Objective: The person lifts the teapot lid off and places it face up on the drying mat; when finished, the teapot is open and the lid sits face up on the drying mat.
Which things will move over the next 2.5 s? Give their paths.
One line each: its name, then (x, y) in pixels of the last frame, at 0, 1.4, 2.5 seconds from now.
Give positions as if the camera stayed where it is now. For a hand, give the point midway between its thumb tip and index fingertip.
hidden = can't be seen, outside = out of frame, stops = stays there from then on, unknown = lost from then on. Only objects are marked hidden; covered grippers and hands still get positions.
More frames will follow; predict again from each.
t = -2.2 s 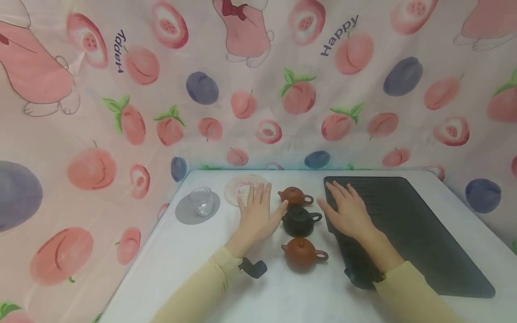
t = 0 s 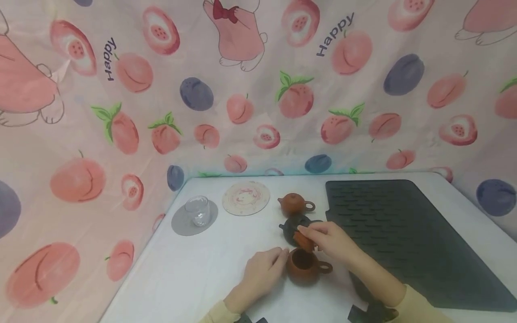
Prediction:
brown clay teapot lid: (304, 240) (318, 218) (355, 202)
right hand: (303, 234) (310, 218) (342, 203)

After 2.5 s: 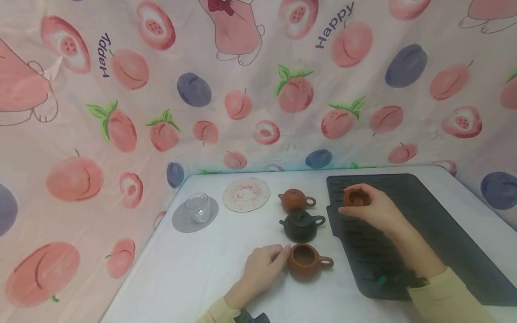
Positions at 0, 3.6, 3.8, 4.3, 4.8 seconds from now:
brown clay teapot lid: (356, 197) hidden (423, 212) stops

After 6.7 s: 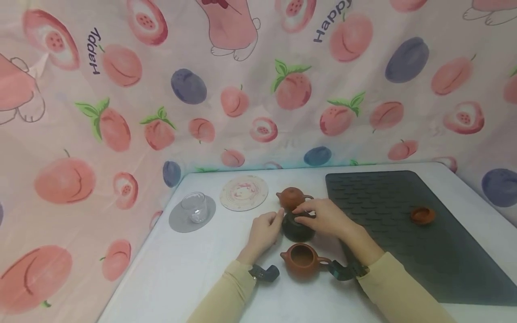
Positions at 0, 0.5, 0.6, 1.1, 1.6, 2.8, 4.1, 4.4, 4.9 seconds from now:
black teapot lid: (298, 217) (298, 217) (298, 217) (298, 216) (298, 215) (307, 206) (318, 189) stops
right hand: (296, 217) (297, 217) (297, 216) (298, 215) (300, 213) (309, 203) (318, 181) (319, 180) (323, 180)

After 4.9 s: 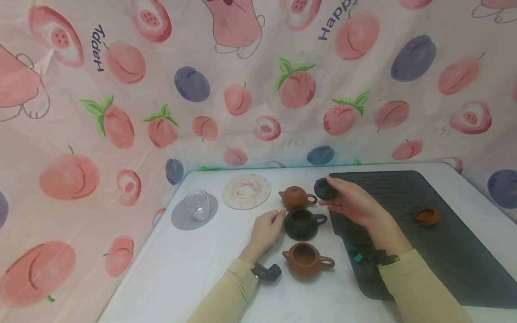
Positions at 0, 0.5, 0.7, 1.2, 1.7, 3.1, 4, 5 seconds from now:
black teapot lid: (326, 188) (330, 189) (333, 190) (344, 189) (352, 191) (373, 211) (374, 210) hidden
right hand: (326, 180) (323, 191) (325, 194) (336, 191) (344, 192) (372, 212) (369, 211) (366, 203)

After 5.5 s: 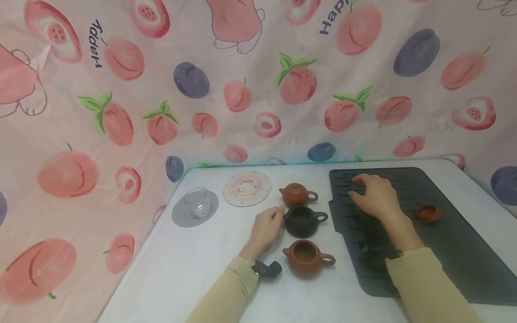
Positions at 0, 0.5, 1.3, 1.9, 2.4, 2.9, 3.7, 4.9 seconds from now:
left hand: (283, 213) (281, 211) (283, 200) (284, 197) (283, 192) stops
right hand: (353, 186) (324, 183) (298, 187) (292, 191) (293, 194) (292, 194) (294, 190) (302, 182)

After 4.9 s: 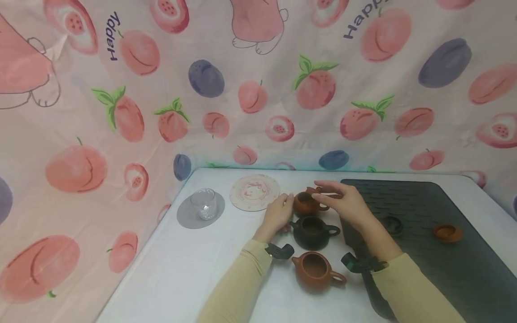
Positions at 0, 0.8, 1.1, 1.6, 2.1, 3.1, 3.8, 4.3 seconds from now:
brown clay teapot lid: (315, 193) (328, 194) (334, 192) (345, 189) (353, 193) (360, 211) (363, 219) (362, 220)
right hand: (315, 190) (331, 189) (337, 187) (347, 183) (345, 195) (352, 215) (359, 224) (358, 225)

